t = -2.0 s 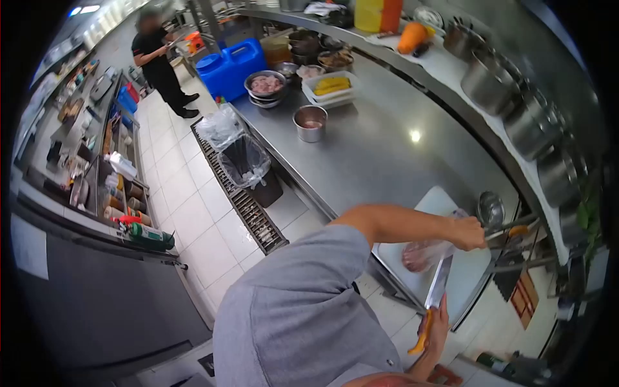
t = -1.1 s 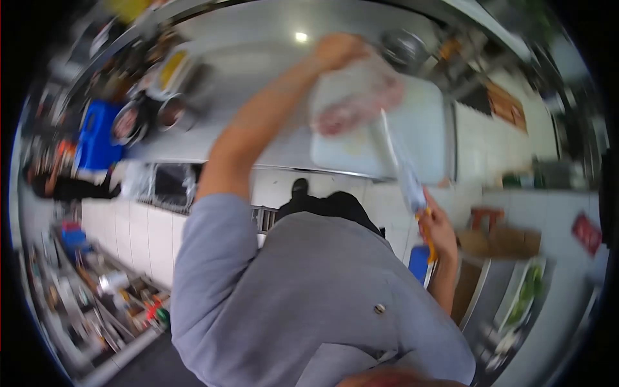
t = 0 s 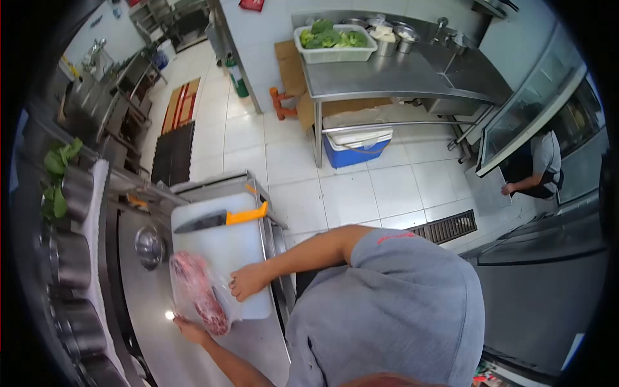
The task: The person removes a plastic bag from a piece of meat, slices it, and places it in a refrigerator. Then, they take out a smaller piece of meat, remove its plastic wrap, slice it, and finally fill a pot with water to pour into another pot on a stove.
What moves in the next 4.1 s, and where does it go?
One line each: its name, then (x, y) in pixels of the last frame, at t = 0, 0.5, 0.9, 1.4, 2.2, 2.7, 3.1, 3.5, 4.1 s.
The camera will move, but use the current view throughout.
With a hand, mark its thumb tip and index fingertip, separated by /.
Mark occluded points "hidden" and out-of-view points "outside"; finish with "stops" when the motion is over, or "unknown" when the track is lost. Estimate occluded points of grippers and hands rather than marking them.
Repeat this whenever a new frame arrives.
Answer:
clear plastic bag: (200, 292) (201, 299) (204, 311) (201, 362) outside outside outside outside outside
long piece of raw meat: (201, 293) (207, 293) (214, 287) (247, 305) (212, 293) (214, 292) (212, 285) (221, 289) (221, 289)
left hand: (182, 319)/(178, 318) (215, 329)/(216, 329) (218, 331)/(216, 324) (197, 370)/(192, 365) outside outside (362, 362)/(364, 358) (404, 342)/(408, 335) outside
right hand: (248, 296)/(244, 295) (232, 310)/(237, 306) (225, 300)/(227, 296) (260, 284)/(252, 286) (222, 274)/(215, 268) (226, 276)/(223, 270) (227, 273)/(230, 262) (224, 350)/(214, 349) (353, 356)/(349, 351)

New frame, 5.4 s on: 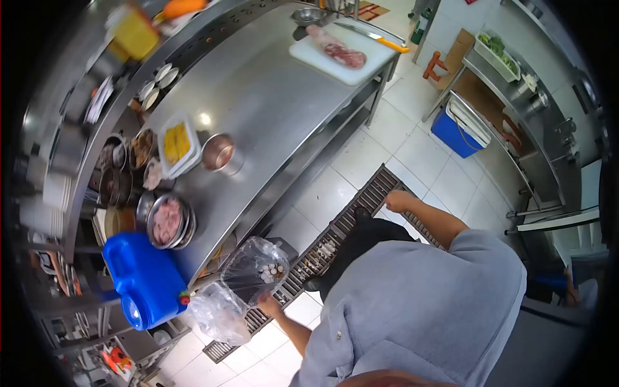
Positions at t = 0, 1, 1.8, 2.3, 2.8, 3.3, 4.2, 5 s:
orange-handled knife: (373, 36) (373, 36) (373, 36) (373, 36) (373, 36) (374, 36) (370, 51) (373, 47)
left hand: (267, 290)/(264, 291) (339, 41)/(346, 39) (327, 18)/(325, 21) (336, 50)/(334, 45) (347, 47)/(347, 33) (350, 61)/(335, 46) stops
right hand: (388, 207)/(389, 205) (379, 64)/(378, 63) (346, 43)/(343, 39) (356, 59)/(352, 48) (360, 48)/(353, 38) (379, 40)/(378, 36) (380, 58)/(381, 54) (384, 52)/(381, 48)

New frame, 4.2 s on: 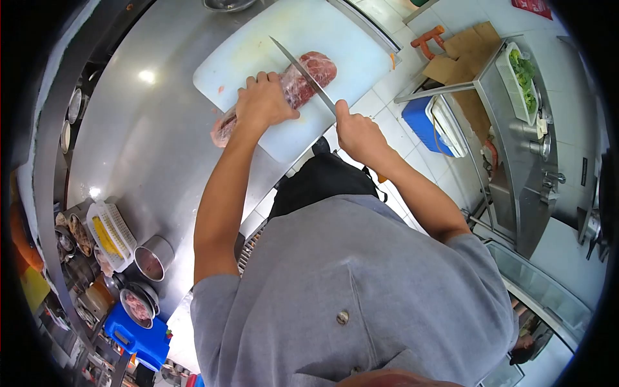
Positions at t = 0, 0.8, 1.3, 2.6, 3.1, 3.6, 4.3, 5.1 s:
orange-handled knife: (329, 104) (335, 106) (335, 107) (338, 106) (343, 102) (330, 88) (331, 93) (331, 99)
long piece of raw meat: (278, 96) (280, 95) (281, 94) (276, 98) (276, 98) (275, 99) (276, 100) (266, 108)
right hand: (342, 124)/(345, 116) (351, 125)/(349, 112) (350, 125)/(347, 113) (356, 130)/(351, 115) (358, 109)/(352, 101) (336, 94)/(332, 83) (344, 106)/(335, 89) (345, 113)/(337, 97)

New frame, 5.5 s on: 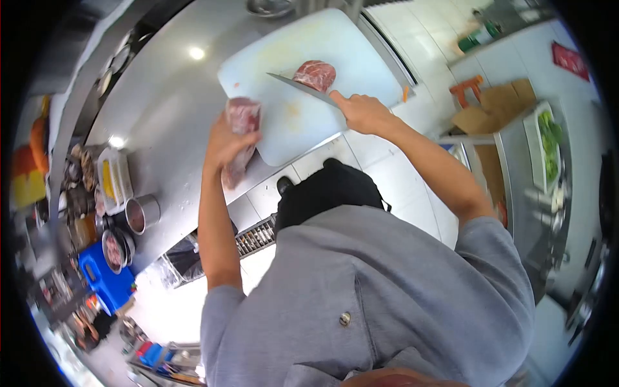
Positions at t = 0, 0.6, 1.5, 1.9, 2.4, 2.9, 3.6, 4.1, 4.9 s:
orange-handled knife: (334, 101) (329, 37) hidden hidden hidden hidden hidden hidden (325, 40)
long piece of raw meat: (241, 138) (306, 303) (383, 329) (363, 346) (381, 335) (386, 341) hidden hidden hidden
steel refrigerator door: hidden hidden outside outside outside (429, 349) (420, 361) (424, 380) (385, 370)
left hand: (258, 134)/(242, 107) (311, 304)/(289, 298) outside outside outside (464, 344)/(466, 341) (451, 357)/(450, 358) (445, 353)/(452, 350) (375, 318)/(365, 322)
right hand: (350, 113)/(335, 98) (337, 43)/(326, 32) (375, 329)/(366, 328) (358, 346)/(350, 345) (380, 337)/(372, 333) (388, 343)/(382, 337) (339, 373)/(337, 372) (377, 348)/(364, 346) (379, 262)/(367, 253)

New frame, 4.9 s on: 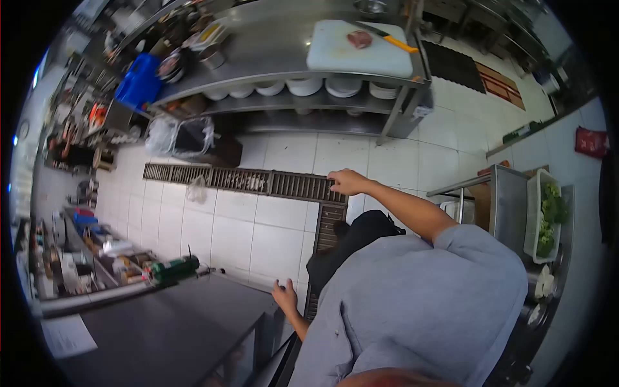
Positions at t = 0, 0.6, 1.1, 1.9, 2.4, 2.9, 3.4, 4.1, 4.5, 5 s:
small cut piece of meat: (359, 39) (355, 29) (360, 23) (368, 25) (373, 31) (356, 28) (365, 25) (363, 29) (343, 18) (296, 26)
small piece of plastic wrap: hidden hidden (368, 33) (373, 36) (374, 45) (353, 39) (366, 39) (381, 37) (387, 33) (390, 37)
left hand: (289, 279)/(276, 280) (309, 62)/(306, 58) (354, 50)/(365, 33) (364, 41)/(365, 37) (374, 41)/(371, 43) (351, 35)/(350, 37) (362, 34)/(354, 31) (352, 33)/(363, 36) (346, 25)/(360, 25) (319, 40)/(314, 40)
right hand: (333, 189)/(328, 177) (356, 31)/(356, 29) (369, 30)/(369, 31) (375, 23)/(375, 24) (375, 43)/(377, 46) (405, 37)/(402, 40) (368, 43)/(372, 47) (389, 33)/(380, 30) (402, 32)/(392, 28) (395, 37)/(396, 42)

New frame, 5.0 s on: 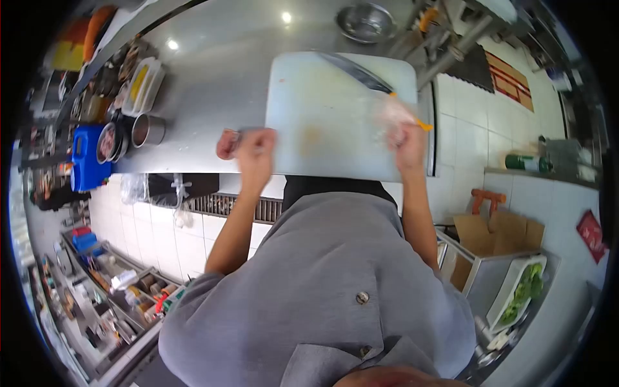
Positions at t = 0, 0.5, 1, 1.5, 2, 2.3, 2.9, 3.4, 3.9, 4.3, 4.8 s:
orange-handled knife: (379, 86) (379, 86) (379, 86) (379, 86) (385, 116) (381, 169) (379, 187) (378, 191) (373, 193) (375, 196) (372, 199)
small cut piece of meat: (228, 144) (187, 130) (266, 116) (314, 121) (310, 123) (317, 132) (342, 147) (352, 151) stops
small piece of plastic wrap: (395, 118) (477, 128) (436, 126) hidden hidden hidden hidden hidden hidden hidden hidden
left hand: (274, 138)/(268, 128) (196, 128)/(189, 120) (276, 128)/(268, 105) (310, 138)/(309, 99) (306, 132)/(300, 101) (315, 142)/(319, 121) (343, 148)/(343, 130) (353, 141)/(358, 133) stops
right hand: (404, 123)/(403, 135) (477, 130)/(473, 136) (445, 123)/(448, 119) (432, 113)/(435, 99) (385, 127)/(389, 110) (379, 182)/(384, 177) (378, 199)/(386, 191) (378, 205)/(385, 196) (377, 225)/(381, 212) (381, 226)/(385, 212) (378, 229)/(382, 216)

